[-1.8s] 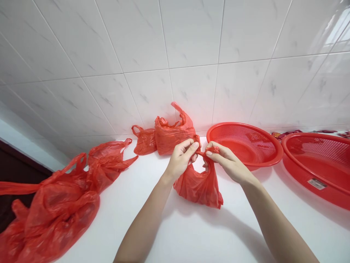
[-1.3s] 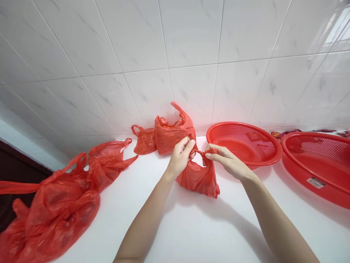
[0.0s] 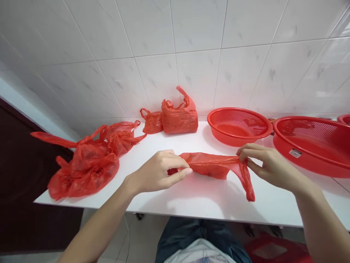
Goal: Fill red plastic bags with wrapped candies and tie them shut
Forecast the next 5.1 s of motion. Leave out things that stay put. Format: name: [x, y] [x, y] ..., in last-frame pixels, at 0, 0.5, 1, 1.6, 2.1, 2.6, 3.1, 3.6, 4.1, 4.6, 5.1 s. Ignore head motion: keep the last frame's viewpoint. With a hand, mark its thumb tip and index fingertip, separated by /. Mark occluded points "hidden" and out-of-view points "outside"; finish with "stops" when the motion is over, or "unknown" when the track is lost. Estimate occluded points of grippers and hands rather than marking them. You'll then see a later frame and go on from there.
filled red plastic bag: [211, 166] [198, 188] [206, 184] [205, 160] [196, 168] [196, 163] [200, 161] [198, 172] [204, 166] stops
left hand: [189, 170]/[188, 179] [187, 189]/[181, 203] [167, 175]/[172, 178] [153, 125]/[159, 128] [204, 126]/[202, 127] [202, 117]/[199, 118] [189, 128]/[192, 122] [207, 119]/[208, 108] [201, 153]/[205, 155] [202, 136]/[200, 128] [208, 144]/[209, 142]
right hand: [245, 158]/[243, 167] [210, 190]/[210, 196] [253, 172]/[246, 175] [259, 105]/[256, 107] [198, 124]/[201, 120] [195, 140]/[194, 139] [205, 132]/[206, 131] [196, 128]/[207, 138] [201, 128]/[200, 133] [202, 134]/[203, 144] [201, 142]/[199, 147]

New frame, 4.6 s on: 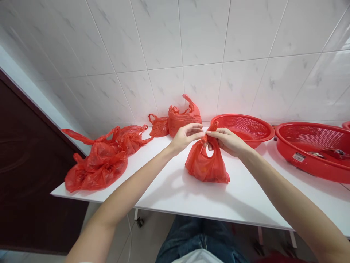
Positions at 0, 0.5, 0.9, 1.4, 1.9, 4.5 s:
filled red plastic bag: hidden hidden hidden [212, 149] [202, 153] [122, 138]
left hand: [205, 135]/[203, 128] [211, 143]/[212, 141] [207, 138]/[210, 137] [198, 131]/[196, 127] [188, 136]/[185, 133] [122, 118]/[116, 119]
right hand: [205, 132]/[206, 141] [204, 139]/[203, 144] [209, 133]/[203, 134] [213, 140]/[208, 143] [223, 160]/[223, 167] [226, 158]/[227, 166]

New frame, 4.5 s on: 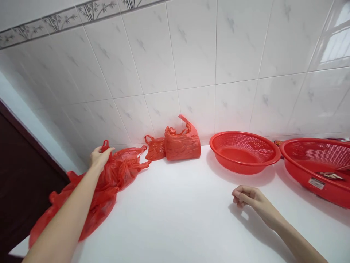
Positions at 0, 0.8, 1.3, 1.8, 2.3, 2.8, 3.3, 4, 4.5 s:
red plastic colander basket: [245, 151] [241, 151] [306, 130] outside outside [325, 169] stops
red plastic colander basket: [322, 168] [322, 168] [292, 169] [268, 170] [248, 170] [255, 173] [252, 168] [246, 155] [247, 155]
wrapped candies: [334, 175] [334, 175] [304, 176] [277, 177] [250, 178] [254, 179] [249, 173] [246, 161] [248, 160]
left hand: [115, 145]/[107, 148] [275, 218]/[283, 213] unknown
right hand: [233, 191]/[235, 201] [251, 153]/[253, 159] outside outside outside [304, 192]/[301, 187] [254, 190]/[253, 192] [246, 172]/[244, 170] [198, 166]/[192, 155]

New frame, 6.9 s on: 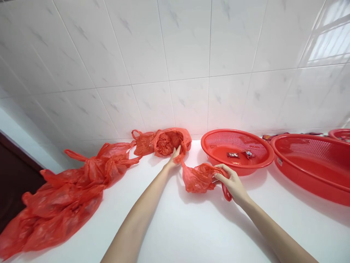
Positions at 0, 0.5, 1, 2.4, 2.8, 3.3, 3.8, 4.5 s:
thin red plastic bag: [200, 178] [202, 179] [201, 178] [194, 178] [202, 184] [196, 181] [194, 183] [200, 178]
right hand: [212, 172]/[213, 171] [212, 170]/[212, 173] [217, 171]/[219, 169] [202, 192]/[191, 182] [210, 179]/[211, 171] [222, 186]/[215, 172] [217, 191]/[207, 174] [222, 183]/[215, 168]

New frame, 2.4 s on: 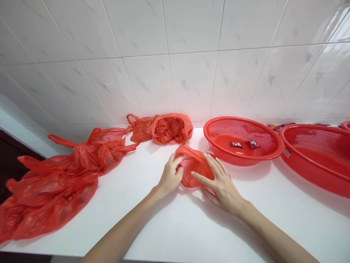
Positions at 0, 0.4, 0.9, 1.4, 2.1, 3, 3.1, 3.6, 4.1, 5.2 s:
red plastic colander basket: [243, 140] [243, 140] [243, 140] [243, 140] [243, 140] [243, 139] [243, 139] [232, 130] [225, 128] [218, 119]
thin red plastic bag: [196, 168] [203, 174] [197, 170] [195, 172] [202, 168] [205, 171] [205, 172] [207, 174] [210, 174] [203, 171]
wrapped candies: [242, 145] [242, 145] [242, 145] [242, 145] [242, 145] [243, 145] [242, 145] [228, 138] [214, 151] [210, 149]
left hand: [179, 167]/[189, 158] [195, 178]/[197, 169] [169, 160]/[176, 155] [176, 172]/[184, 172] [174, 163]/[185, 159] [181, 169]/[188, 156] [181, 171]/[191, 159] [191, 169]/[183, 157] [180, 168]/[187, 160] [173, 169]/[182, 156]
right hand: [204, 183]/[192, 173] [212, 169]/[213, 160] [224, 176]/[217, 162] [219, 181]/[208, 163] [225, 173]/[218, 158] [237, 145]/[224, 159] [238, 147]/[227, 158] [230, 160]/[229, 160] [230, 162]/[232, 162] [229, 162]/[230, 165]

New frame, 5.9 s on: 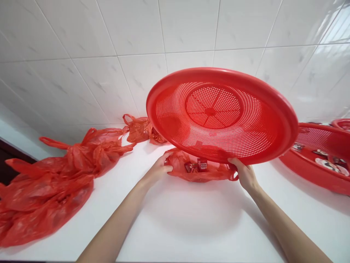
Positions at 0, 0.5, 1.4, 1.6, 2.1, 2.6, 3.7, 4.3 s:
red plastic colander basket: [220, 115] [246, 98] [239, 126] [239, 130] [233, 136] [233, 135] [235, 133] [233, 136]
thin red plastic bag: [201, 167] [204, 167] [208, 167] [209, 169] [210, 170] [206, 170] [205, 172] [202, 172]
wrapped candies: [197, 167] [198, 167] [203, 170] [203, 172] [203, 173] [203, 173] [200, 175] [197, 175]
left hand: [172, 169]/[181, 151] [174, 170]/[179, 150] [178, 179]/[180, 148] [177, 180]/[181, 147] [177, 177]/[184, 149] [181, 170]/[183, 149] [177, 168]/[178, 146] [176, 167]/[179, 147]
right hand: [229, 158]/[231, 163] [233, 154]/[237, 158] [237, 151]/[236, 151] [237, 151]/[235, 155] [235, 150]/[233, 157] [234, 146]/[232, 156] [239, 153]/[240, 155] [241, 149]/[241, 153]

